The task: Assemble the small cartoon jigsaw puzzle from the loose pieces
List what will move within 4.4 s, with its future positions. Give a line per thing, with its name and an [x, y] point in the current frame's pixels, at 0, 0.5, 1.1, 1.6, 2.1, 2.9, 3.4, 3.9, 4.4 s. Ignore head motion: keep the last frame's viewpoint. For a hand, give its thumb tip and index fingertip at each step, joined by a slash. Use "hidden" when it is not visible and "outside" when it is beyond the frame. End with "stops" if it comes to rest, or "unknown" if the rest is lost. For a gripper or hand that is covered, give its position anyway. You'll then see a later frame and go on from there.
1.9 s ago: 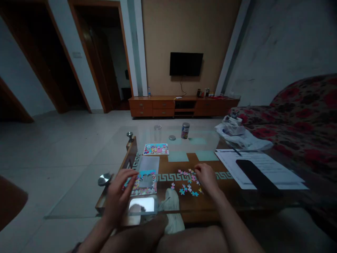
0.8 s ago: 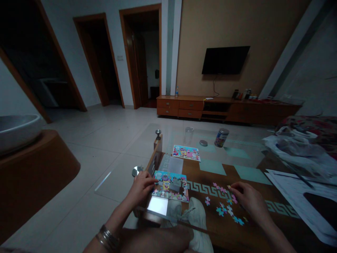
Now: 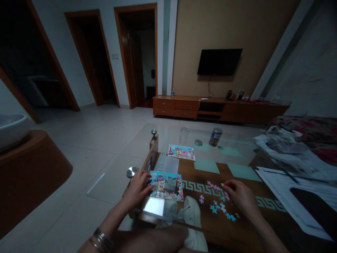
right hand: [224, 184]/[225, 188] [224, 184]/[224, 187] [234, 185]/[229, 183] [245, 188]/[239, 186] [246, 197]/[242, 196] [241, 217]/[243, 219] [243, 217]/[247, 221] [242, 217]/[240, 212] [243, 217]/[240, 211]

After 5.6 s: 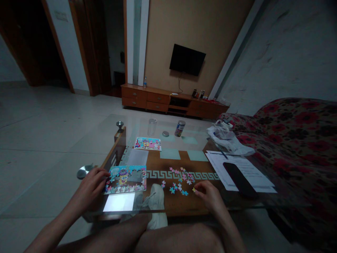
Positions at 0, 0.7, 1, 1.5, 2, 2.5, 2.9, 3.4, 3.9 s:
right hand: [196, 191]/[195, 190] [194, 190]/[194, 190] [193, 189]/[191, 188] [200, 184]/[195, 184] [200, 186]/[193, 179] stops

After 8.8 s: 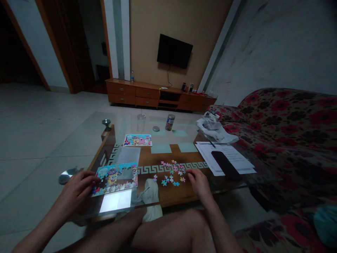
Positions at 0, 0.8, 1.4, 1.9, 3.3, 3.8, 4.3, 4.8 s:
small multicolored puzzle piece: hidden [173, 166] [128, 164] [112, 166] [107, 172] [111, 169] [112, 171] hidden
left hand: [93, 183]/[98, 182] [92, 181]/[99, 179] [89, 179]/[97, 176] [90, 178]/[96, 175] [91, 182]/[97, 179] [94, 183]/[103, 175] [99, 183]/[108, 176] [82, 177]/[91, 171]
right hand: [191, 174]/[186, 173] [174, 171]/[173, 171] [130, 167]/[126, 167] [116, 166]/[112, 168] [110, 172]/[106, 174] [114, 168]/[111, 170] [115, 171]/[112, 173] [121, 165]/[118, 167]

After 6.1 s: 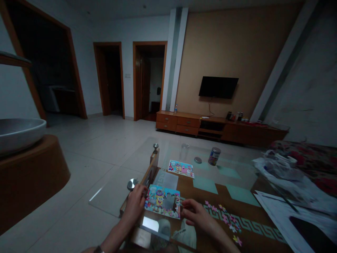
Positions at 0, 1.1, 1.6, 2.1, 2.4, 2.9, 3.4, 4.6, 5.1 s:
left hand: [141, 197]/[148, 192] [147, 202]/[153, 204] [147, 202]/[154, 203] [145, 202]/[152, 203] [145, 202]/[152, 203] [144, 199]/[151, 197] [143, 200]/[150, 202] [142, 201]/[148, 199] [142, 203]/[145, 199]
right hand: [181, 211]/[181, 206] [188, 222]/[185, 223] [188, 222]/[185, 223] [188, 222]/[185, 223] [188, 223]/[186, 223] [188, 222]/[185, 223] [188, 222]/[185, 223] [189, 226]/[184, 224] [187, 227]/[181, 220]

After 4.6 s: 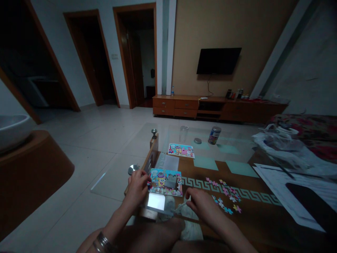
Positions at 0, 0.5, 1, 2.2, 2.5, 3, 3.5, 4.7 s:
left hand: [144, 184]/[151, 182] [144, 186]/[147, 182] [143, 185]/[145, 183] [145, 181]/[145, 182] [143, 178]/[143, 177] [142, 178]/[144, 178] [143, 179]/[146, 179] [149, 186]/[156, 186]
right hand: [192, 202]/[187, 200] [190, 203]/[184, 197] [190, 204]/[184, 196] [188, 221]/[186, 222] [221, 206]/[214, 202] [215, 205]/[210, 203] [214, 206]/[208, 203] [214, 206]/[207, 203]

